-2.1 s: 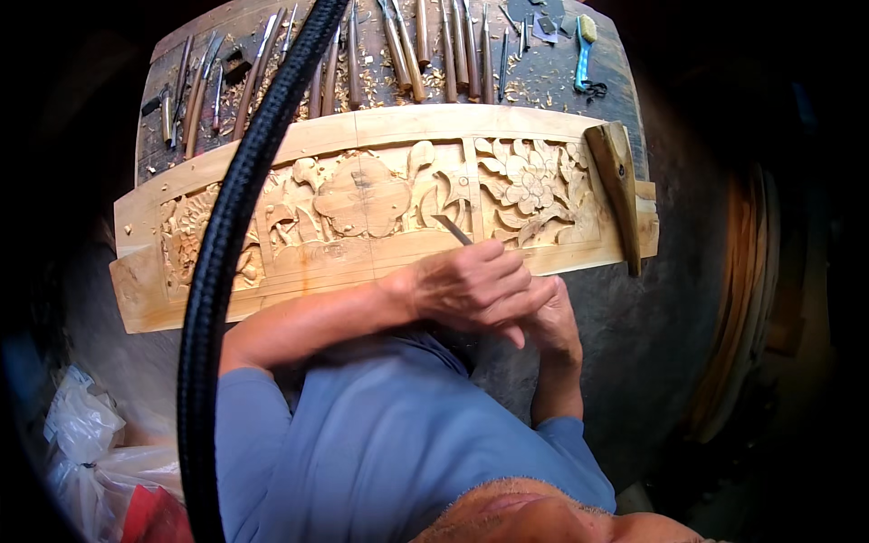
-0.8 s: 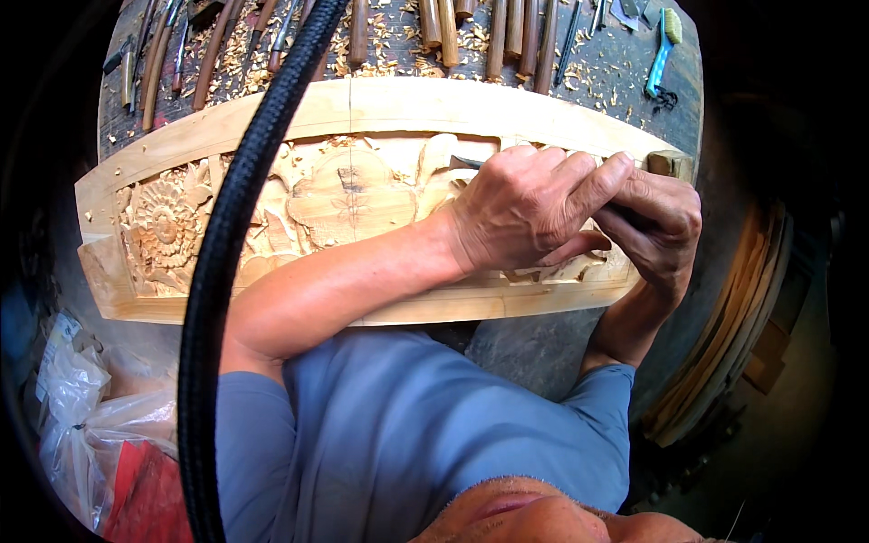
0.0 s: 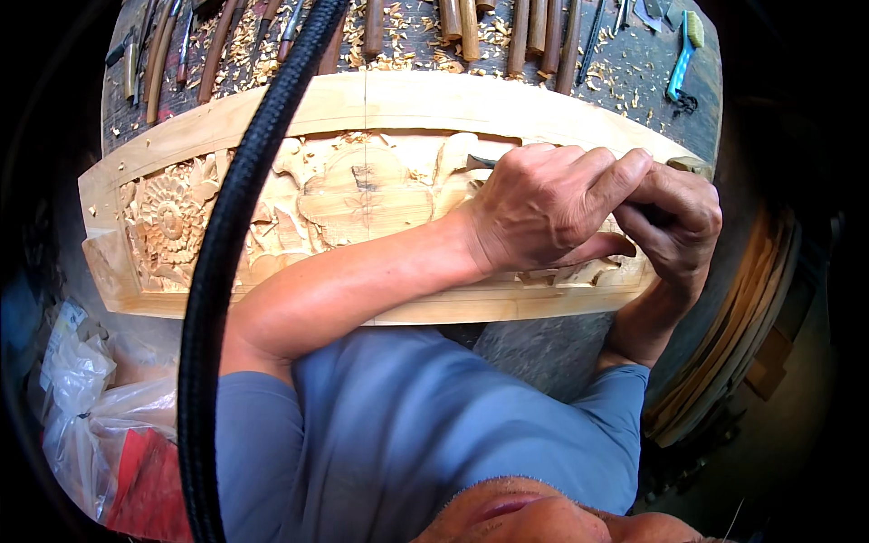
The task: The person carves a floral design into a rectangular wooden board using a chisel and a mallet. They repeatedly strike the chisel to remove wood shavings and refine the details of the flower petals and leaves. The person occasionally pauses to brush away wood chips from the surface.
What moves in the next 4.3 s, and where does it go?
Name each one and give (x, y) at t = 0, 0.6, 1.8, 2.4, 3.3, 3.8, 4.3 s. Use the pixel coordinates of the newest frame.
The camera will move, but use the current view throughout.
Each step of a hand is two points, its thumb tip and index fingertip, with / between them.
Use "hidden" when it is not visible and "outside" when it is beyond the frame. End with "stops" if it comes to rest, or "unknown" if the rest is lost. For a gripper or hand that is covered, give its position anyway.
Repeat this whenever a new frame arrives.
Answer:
left hand: (623, 249)/(641, 157) (617, 226)/(633, 142) (620, 234)/(642, 138) (616, 238)/(650, 147) (622, 252)/(653, 149) (619, 246)/(650, 147) (621, 230)/(641, 135)
right hand: (614, 206)/(620, 192) (605, 205)/(613, 188) (605, 193)/(615, 179) (616, 198)/(615, 180) (613, 198)/(625, 189) (614, 196)/(621, 187) (607, 192)/(610, 173)

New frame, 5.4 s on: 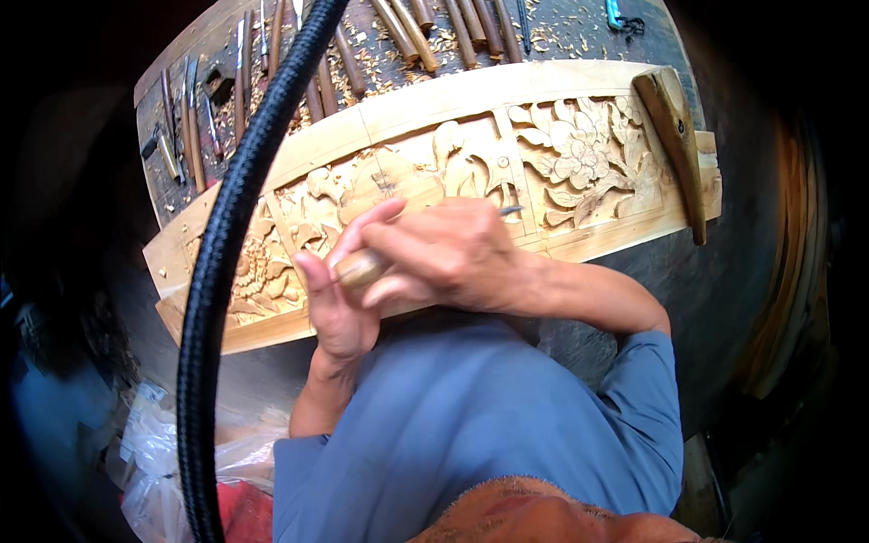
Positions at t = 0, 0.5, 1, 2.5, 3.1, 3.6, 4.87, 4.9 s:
wood-handled carving chisel: (428, 242) (438, 182) (435, 179) (438, 186) (433, 182) (434, 179) (430, 188) (430, 189)
left hand: (285, 250)/(391, 202) (295, 280)/(372, 213) (344, 295)/(367, 210) (316, 339)/(378, 217) (338, 336)/(386, 214) (349, 293)/(377, 205) (370, 309)/(370, 219) (369, 313)/(371, 219)
right hand: (378, 278)/(385, 238) (362, 308)/(369, 270) (368, 325)/(376, 275) (358, 312)/(387, 266) (363, 318)/(380, 270) (358, 304)/(379, 261) (366, 349)/(371, 283) (366, 346)/(372, 283)

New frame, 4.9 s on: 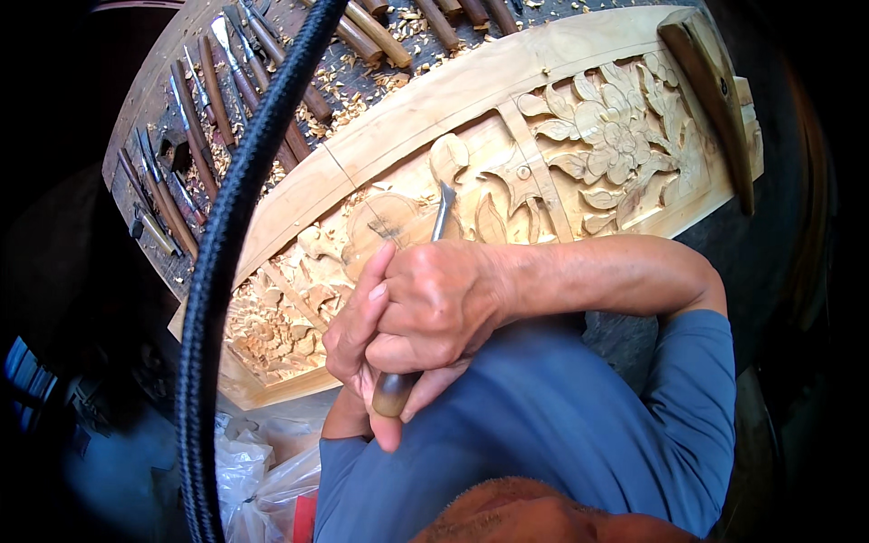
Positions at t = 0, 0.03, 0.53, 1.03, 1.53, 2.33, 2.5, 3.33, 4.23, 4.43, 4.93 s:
wood-handled carving chisel: (441, 220) (442, 220) (441, 207) (439, 203) (445, 216) (439, 205) (438, 204) (441, 225) (440, 203) stops
left hand: (402, 384)/(380, 275) (403, 388)/(381, 276) (402, 379)/(387, 256) (389, 350)/(367, 251) (430, 400)/(402, 278) (418, 354)/(388, 255) (404, 341)/(382, 250) (451, 408)/(388, 283) (420, 355)/(386, 246) (411, 349)/(388, 244) (401, 336)/(386, 244)
right hand: (407, 412)/(398, 345) (408, 408)/(400, 342) (401, 360)/(408, 315) (393, 343)/(399, 307) (403, 377)/(416, 329) (403, 333)/(405, 310) (398, 322)/(400, 302) (420, 377)/(421, 339) (394, 321)/(396, 302) (393, 317)/(391, 300) (389, 317)/(401, 294)

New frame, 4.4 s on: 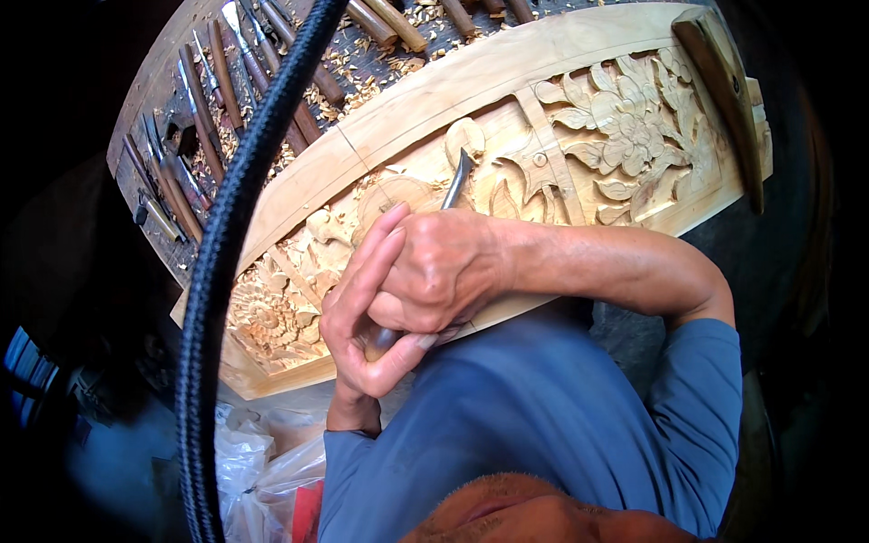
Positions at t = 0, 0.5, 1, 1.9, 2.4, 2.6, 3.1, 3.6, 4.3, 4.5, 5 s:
wood-handled carving chisel: (455, 187) (458, 187) (471, 185) (455, 207) (454, 188) (462, 181) (458, 204) (454, 188) (461, 190) (451, 201) (454, 185)
left hand: (421, 337)/(400, 228) (411, 324)/(398, 229) (405, 323)/(394, 223) (441, 417)/(403, 256) (411, 358)/(393, 225) (408, 337)/(395, 216) (433, 392)/(401, 249) (407, 340)/(381, 224) (410, 366)/(404, 232) (414, 386)/(397, 247) (394, 343)/(393, 222)
right hand: (402, 305)/(401, 287) (398, 305)/(411, 281) (391, 300)/(406, 278) (423, 369)/(427, 319) (402, 327)/(405, 291) (394, 316)/(400, 281) (420, 365)/(427, 319) (396, 330)/(410, 292) (400, 326)/(410, 293) (405, 348)/(416, 305) (382, 323)/(396, 287)

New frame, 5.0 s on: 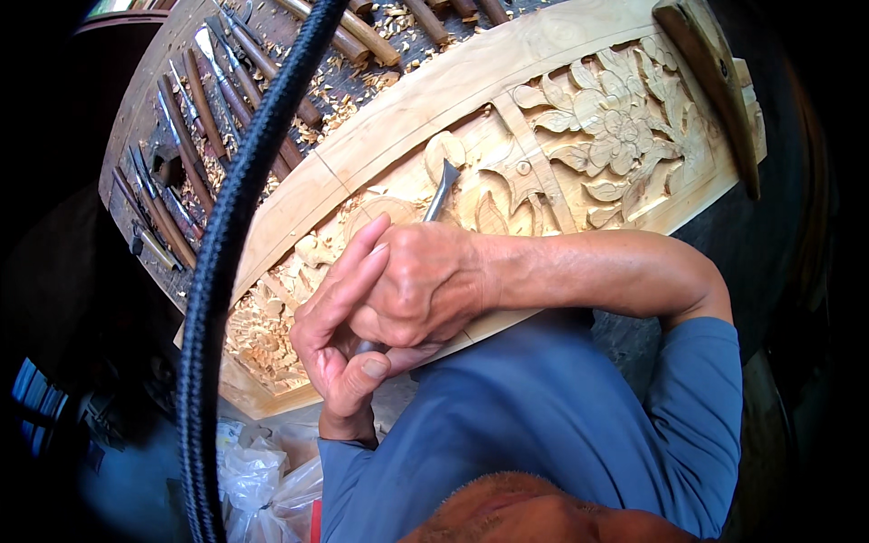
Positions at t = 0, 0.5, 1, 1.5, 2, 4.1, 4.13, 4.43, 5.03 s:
wood-handled carving chisel: (439, 200) (448, 198) (439, 199) (442, 199) (436, 197) (436, 222) (437, 221) (441, 223) (444, 221)
left hand: (384, 369)/(379, 243) (381, 366)/(381, 242) (390, 361)/(375, 243) (401, 379)/(384, 243) (391, 352)/(369, 238) (467, 416)/(392, 274) (472, 415)/(395, 273) (495, 403)/(402, 270) (510, 383)/(415, 272)
right hand: (378, 341)/(389, 306) (379, 332)/(395, 301) (384, 329)/(391, 301) (378, 354)/(392, 305) (378, 326)/(382, 303) (416, 387)/(411, 341) (418, 392)/(412, 343) (430, 390)/(417, 345) (424, 362)/(422, 347)

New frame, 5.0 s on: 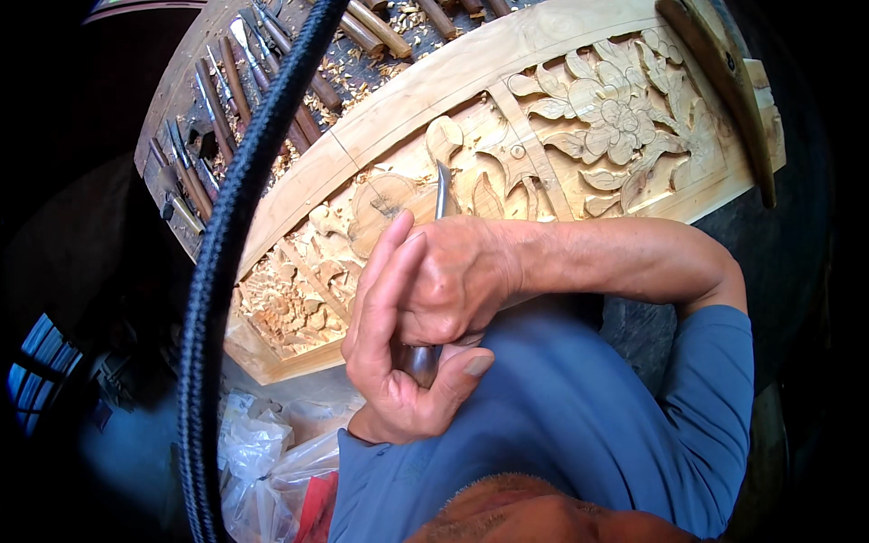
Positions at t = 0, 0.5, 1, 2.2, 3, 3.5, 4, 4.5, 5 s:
wood-handled carving chisel: (441, 198) (440, 192) (439, 187) (439, 211) (434, 190) (447, 180) (433, 187) (449, 177) (434, 194)
left hand: (487, 355)/(406, 239) (486, 339)/(414, 229) (467, 328)/(413, 224) (388, 411)/(413, 248) (365, 401)/(396, 221) (369, 319)/(388, 207) (405, 337)/(379, 219) (367, 293)/(373, 201) (379, 368)/(379, 235)
right hand: (416, 333)/(416, 317) (417, 322)/(415, 306) (402, 306)/(402, 293) (407, 369)/(411, 329) (383, 348)/(390, 298) (377, 290)/(387, 277) (385, 317)/(390, 295) (375, 285)/(379, 270) (393, 338)/(398, 308)

